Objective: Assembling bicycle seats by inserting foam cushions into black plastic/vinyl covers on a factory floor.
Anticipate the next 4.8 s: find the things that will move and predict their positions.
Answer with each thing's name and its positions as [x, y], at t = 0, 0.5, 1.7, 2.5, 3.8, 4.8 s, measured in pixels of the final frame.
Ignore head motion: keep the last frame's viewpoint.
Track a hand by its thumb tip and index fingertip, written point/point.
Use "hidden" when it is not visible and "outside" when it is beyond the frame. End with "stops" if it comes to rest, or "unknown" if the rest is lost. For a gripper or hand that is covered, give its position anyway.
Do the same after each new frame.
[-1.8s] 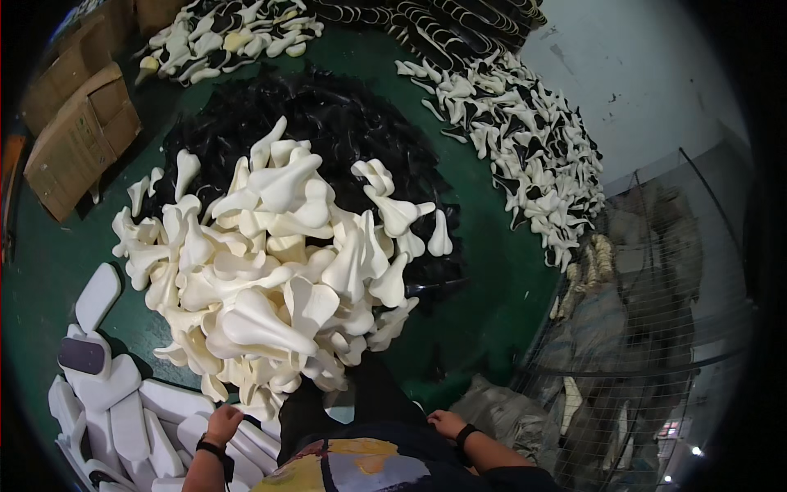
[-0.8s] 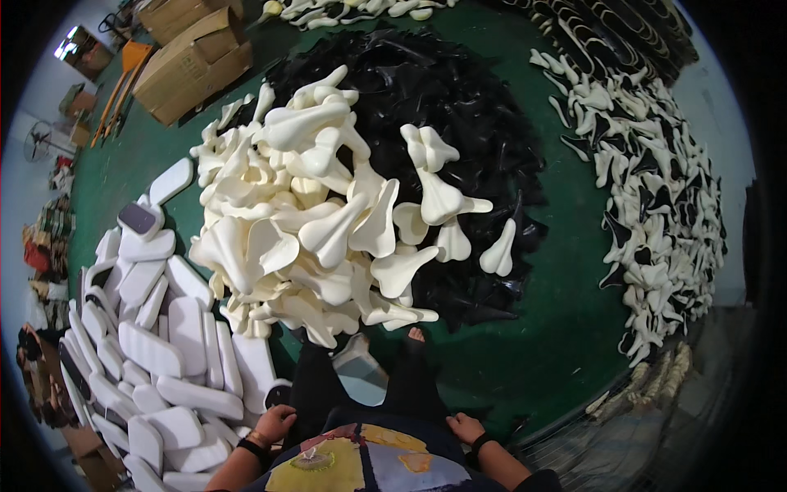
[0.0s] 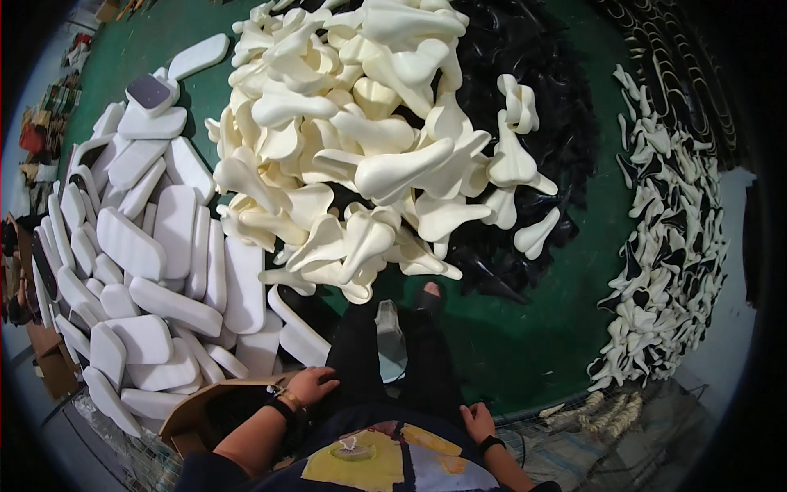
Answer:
thin black cable: hidden hidden [474, 350] hidden hidden [495, 377]
left hand: [337, 385]/[333, 372] [409, 387]/[404, 392] [441, 318]/[441, 311] [460, 301]/[463, 293] [461, 312]/[465, 302] [476, 396]/[476, 392]
right hand: [464, 407]/[471, 412] [522, 409]/[520, 417] [487, 340]/[486, 338] [497, 335]/[495, 337] [590, 360]/[585, 364] [486, 394]/[488, 389]

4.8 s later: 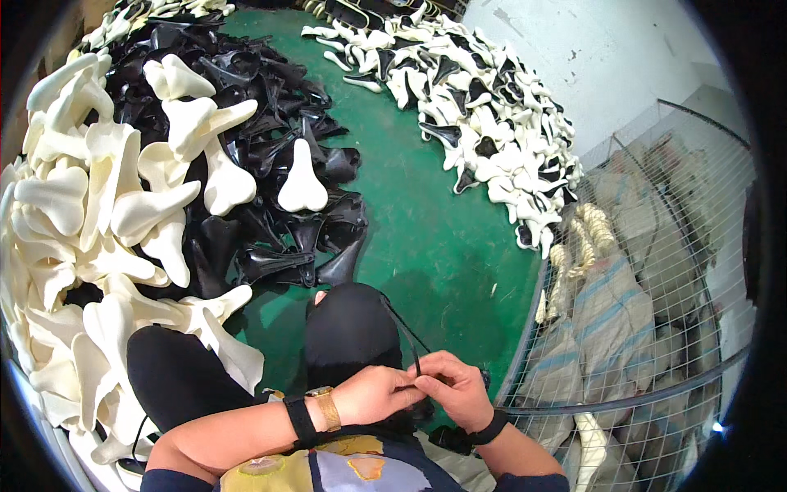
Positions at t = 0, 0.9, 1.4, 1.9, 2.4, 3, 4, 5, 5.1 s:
thin black cable: [409, 338] [309, 301] [413, 390] hidden hidden hidden hidden hidden hidden
left hand: [418, 393]/[416, 389] [298, 331]/[305, 319] [403, 401]/[402, 396] [353, 344]/[355, 332] [353, 350]/[351, 335] [356, 364]/[354, 346] [349, 367]/[342, 363] [234, 326]/[230, 331] [232, 326]/[228, 331]
right hand: [427, 374]/[420, 364] [455, 471]/[447, 467] [432, 441]/[429, 431] [442, 457]/[447, 447] [433, 471]/[439, 448] [459, 477]/[449, 450] [454, 477]/[452, 471] [488, 381]/[487, 381] [479, 387]/[478, 386]

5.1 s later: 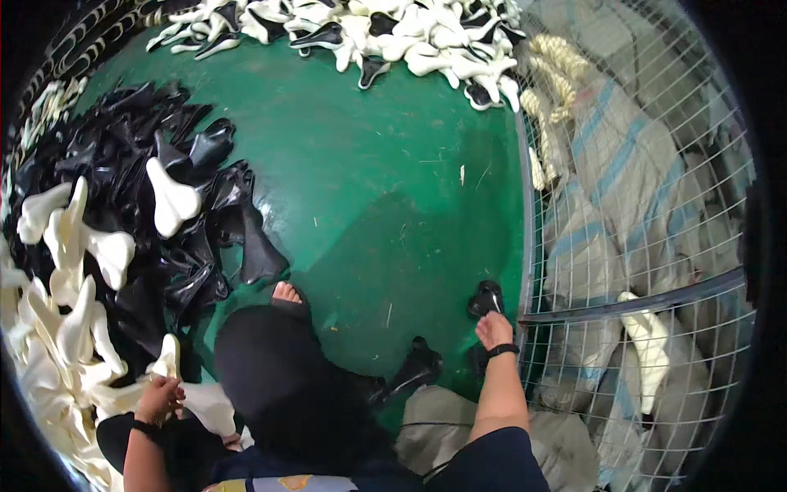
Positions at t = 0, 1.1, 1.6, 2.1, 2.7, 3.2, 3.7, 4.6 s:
white foam saddle cushion: [209, 405] [209, 405] [209, 405] [209, 405] [209, 405] [209, 405] [209, 404] [211, 377]
black plastic saddle shell: [362, 389] [362, 389] [362, 389] [362, 389] [354, 341] [349, 309] [324, 236] [156, 320]
black plastic saddle shell: [486, 301] [329, 288] [157, 256] stops
black plastic saddle shell: [414, 369] [414, 369] [414, 389] [437, 368] [222, 267] [132, 313] [132, 313] hidden
left hand: [175, 381]/[178, 385] [176, 400]/[175, 387] [191, 426]/[190, 414] [192, 420]/[194, 415] [107, 443]/[101, 436] [110, 447]/[104, 442] [169, 372]/[155, 372] [174, 374]/[174, 372]
right hand: [488, 313]/[489, 311] [361, 315]/[363, 305] [419, 365]/[417, 361] [450, 347]/[445, 345] [271, 265]/[268, 245] [367, 313]/[374, 312] [358, 239]/[361, 241] [281, 253]/[288, 266]

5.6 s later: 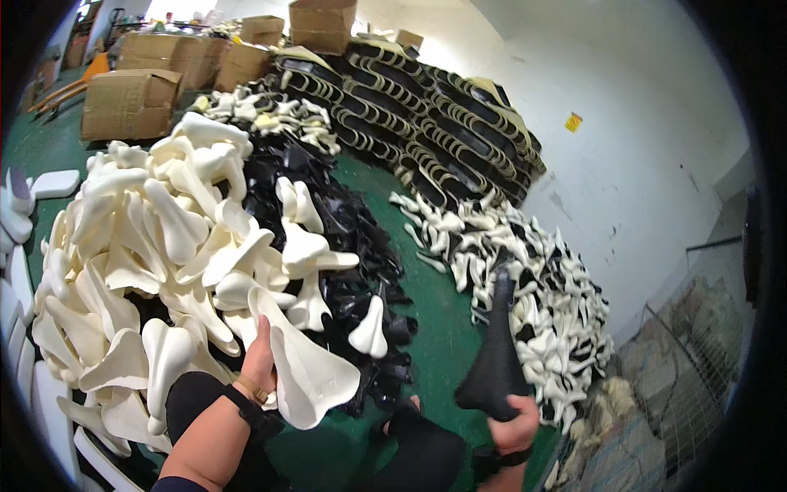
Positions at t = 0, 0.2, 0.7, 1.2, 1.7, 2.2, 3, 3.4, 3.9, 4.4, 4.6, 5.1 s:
white foam saddle cushion: [305, 367] [309, 369] [321, 366] [325, 378] [323, 373] [324, 361] [319, 364] [317, 363] [332, 379] [590, 253] [582, 220] hidden
black plastic saddle shell: [496, 363] [413, 348] [356, 351] [342, 349] [333, 353] [327, 360] [314, 366] [313, 364] [331, 377] [589, 248] [582, 217] hidden
left hand: [262, 314]/[292, 328] [269, 314]/[293, 323] [290, 328]/[303, 333] [301, 334]/[317, 337] [296, 330]/[323, 334] [306, 335]/[314, 336] [297, 341]/[307, 342] [295, 337]/[303, 333] [271, 322]/[270, 308] [276, 308]/[275, 299] [266, 288]/[270, 282] [252, 303]/[256, 300]
right hand: [512, 404]/[510, 379] [438, 390]/[430, 356] [377, 389]/[384, 375] [359, 391]/[360, 374] [352, 394]/[353, 375] [323, 395]/[327, 375] [380, 366]/[386, 356] [336, 385]/[327, 376] [352, 397]/[343, 389] [581, 343]/[578, 339] [503, 330]/[499, 323] [341, 393]/[342, 388]

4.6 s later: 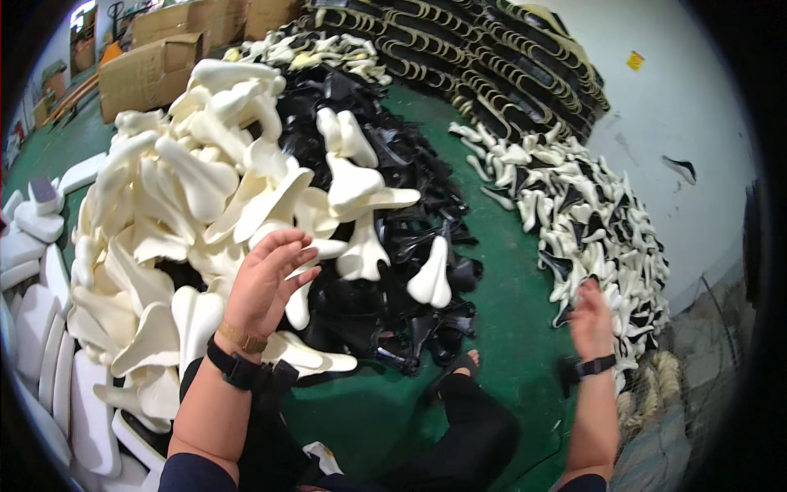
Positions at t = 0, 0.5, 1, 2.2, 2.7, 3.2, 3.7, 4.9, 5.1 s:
white foam saddle cushion: [307, 360] [307, 360] [307, 360] [328, 355] [322, 279] [308, 289] [352, 313] [360, 320] [357, 331]
black plastic saddle shell: [350, 335] [350, 335] [350, 335] [350, 335] [350, 335] [387, 335] [452, 295] [417, 323] [394, 312]
left hand: [290, 247]/[296, 238] [274, 267]/[280, 262] [301, 278]/[302, 278] [304, 279]/[308, 275] [316, 297]/[306, 276] [284, 251]/[292, 246] [316, 271]/[332, 275] [337, 277]/[348, 279] [327, 282]/[344, 277]
right hand: [587, 295]/[582, 284] [396, 348]/[398, 342] [386, 349]/[389, 344] [353, 356]/[348, 340] [369, 312]/[367, 302] [377, 357]/[378, 344] [484, 326]/[465, 301] [449, 355]/[437, 340] [402, 375]/[408, 354]

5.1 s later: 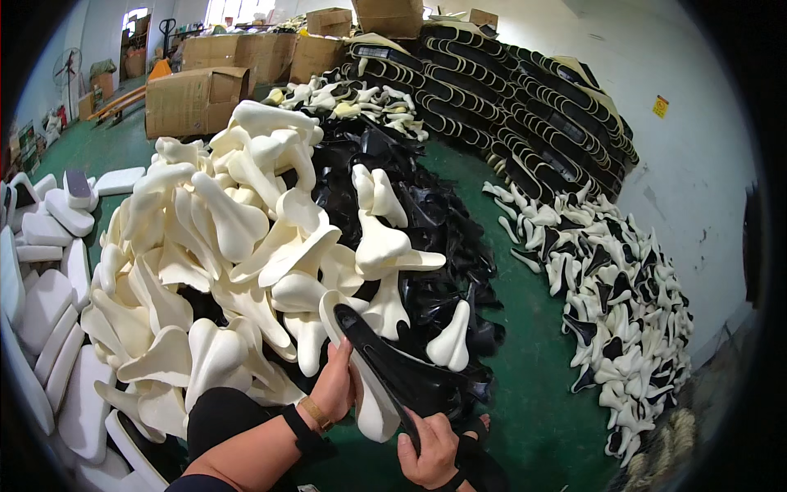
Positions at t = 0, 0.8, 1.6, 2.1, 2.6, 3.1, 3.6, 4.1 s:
white foam saddle cushion: [369, 387] [378, 387] [375, 378] [373, 374] [360, 376] [362, 383] [360, 392] [573, 338]
black plastic saddle shell: [406, 375] [406, 371] [415, 367] [416, 371] [397, 374] [381, 379] [356, 393] [588, 349]
left hand: [346, 338]/[363, 335] [348, 339]/[384, 340] [344, 342]/[378, 345] [357, 350]/[367, 348] [340, 339]/[351, 340] [330, 329]/[332, 313] [327, 326]/[314, 307] [197, 325]/[200, 319]
right hand: [405, 434]/[414, 416] [400, 430]/[404, 409] [371, 420]/[379, 397] [351, 423]/[364, 392] [415, 397]/[428, 375] [389, 412]/[380, 393] [394, 420]/[388, 425] [590, 387]/[580, 384]

